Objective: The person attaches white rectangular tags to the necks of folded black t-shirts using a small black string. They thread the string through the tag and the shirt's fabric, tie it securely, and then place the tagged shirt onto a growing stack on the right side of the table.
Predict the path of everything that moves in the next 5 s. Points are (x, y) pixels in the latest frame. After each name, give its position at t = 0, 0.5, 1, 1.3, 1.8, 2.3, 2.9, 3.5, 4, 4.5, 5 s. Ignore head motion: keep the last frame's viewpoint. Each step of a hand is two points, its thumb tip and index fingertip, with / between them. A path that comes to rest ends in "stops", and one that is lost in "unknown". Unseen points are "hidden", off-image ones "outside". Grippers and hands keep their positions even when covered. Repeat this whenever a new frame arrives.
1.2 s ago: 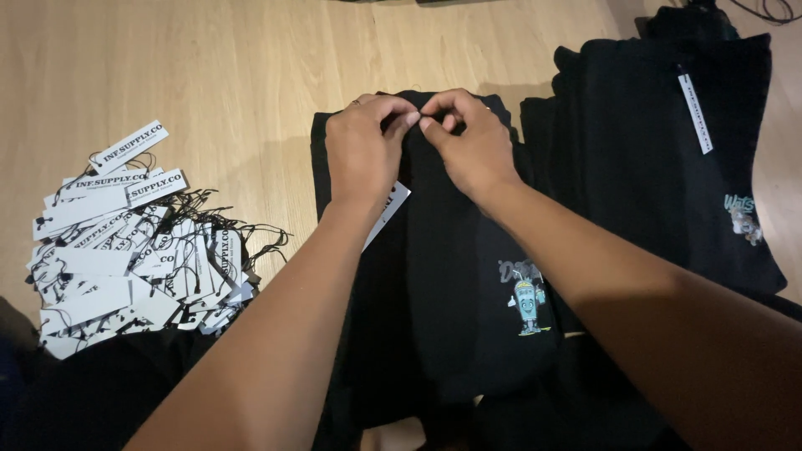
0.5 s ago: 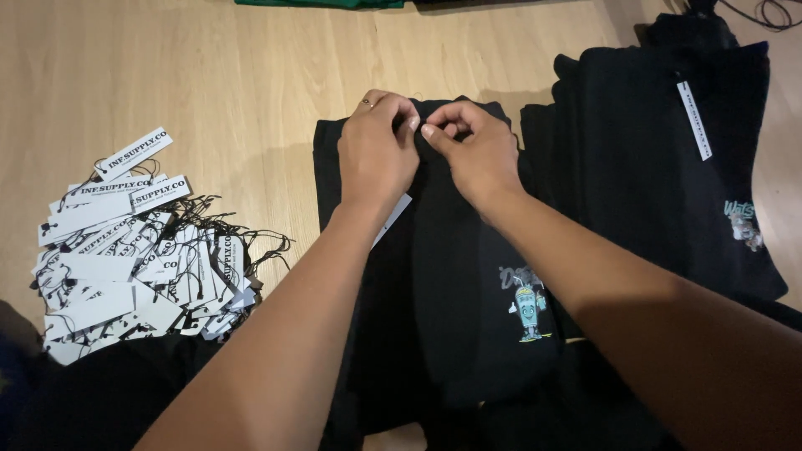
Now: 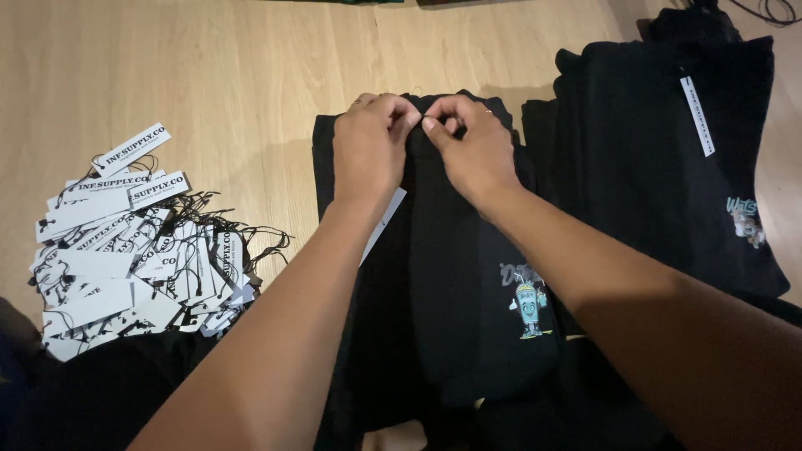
white rectangular tag with black string: (382, 223) (382, 221) (381, 223) (386, 220) (387, 220) (363, 232) (334, 247) hidden hidden (390, 250) (390, 204)
left hand: (411, 116)/(412, 123) (410, 118)/(414, 119) (415, 119)/(418, 115) (413, 120)/(419, 118) (409, 121)/(418, 120) (412, 121)/(415, 123) (415, 123)/(419, 123) (417, 121)/(416, 125) (411, 122)/(410, 125) (385, 129)/(407, 117) (394, 139)/(405, 112)
right hand: (432, 125)/(429, 122) (432, 124)/(428, 120) (431, 126)/(431, 121) (429, 127)/(432, 123) (430, 120)/(425, 121) (443, 123)/(434, 126) (428, 128)/(418, 108) (449, 120)/(439, 117) (461, 110)/(452, 115) (439, 144)/(438, 141) (480, 102)/(461, 144)

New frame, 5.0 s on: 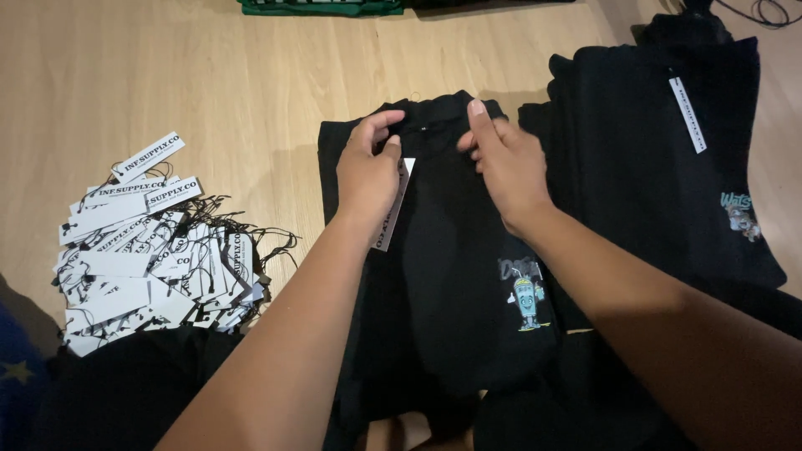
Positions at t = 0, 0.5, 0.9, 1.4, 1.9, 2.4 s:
white rectangular tag with black string: (392, 204) (392, 220) (389, 223) (397, 206) (410, 195) (429, 179)
left hand: (395, 142)/(405, 117) (399, 162)/(404, 116) (403, 168)/(407, 121) (404, 158)/(411, 130) (405, 145)/(413, 134) (428, 169)/(414, 138)
right hand: (476, 106)/(459, 146) (437, 140)/(445, 141) (430, 141)/(438, 137) (449, 143)/(450, 133) (453, 148)/(451, 153) (467, 177)/(468, 199)

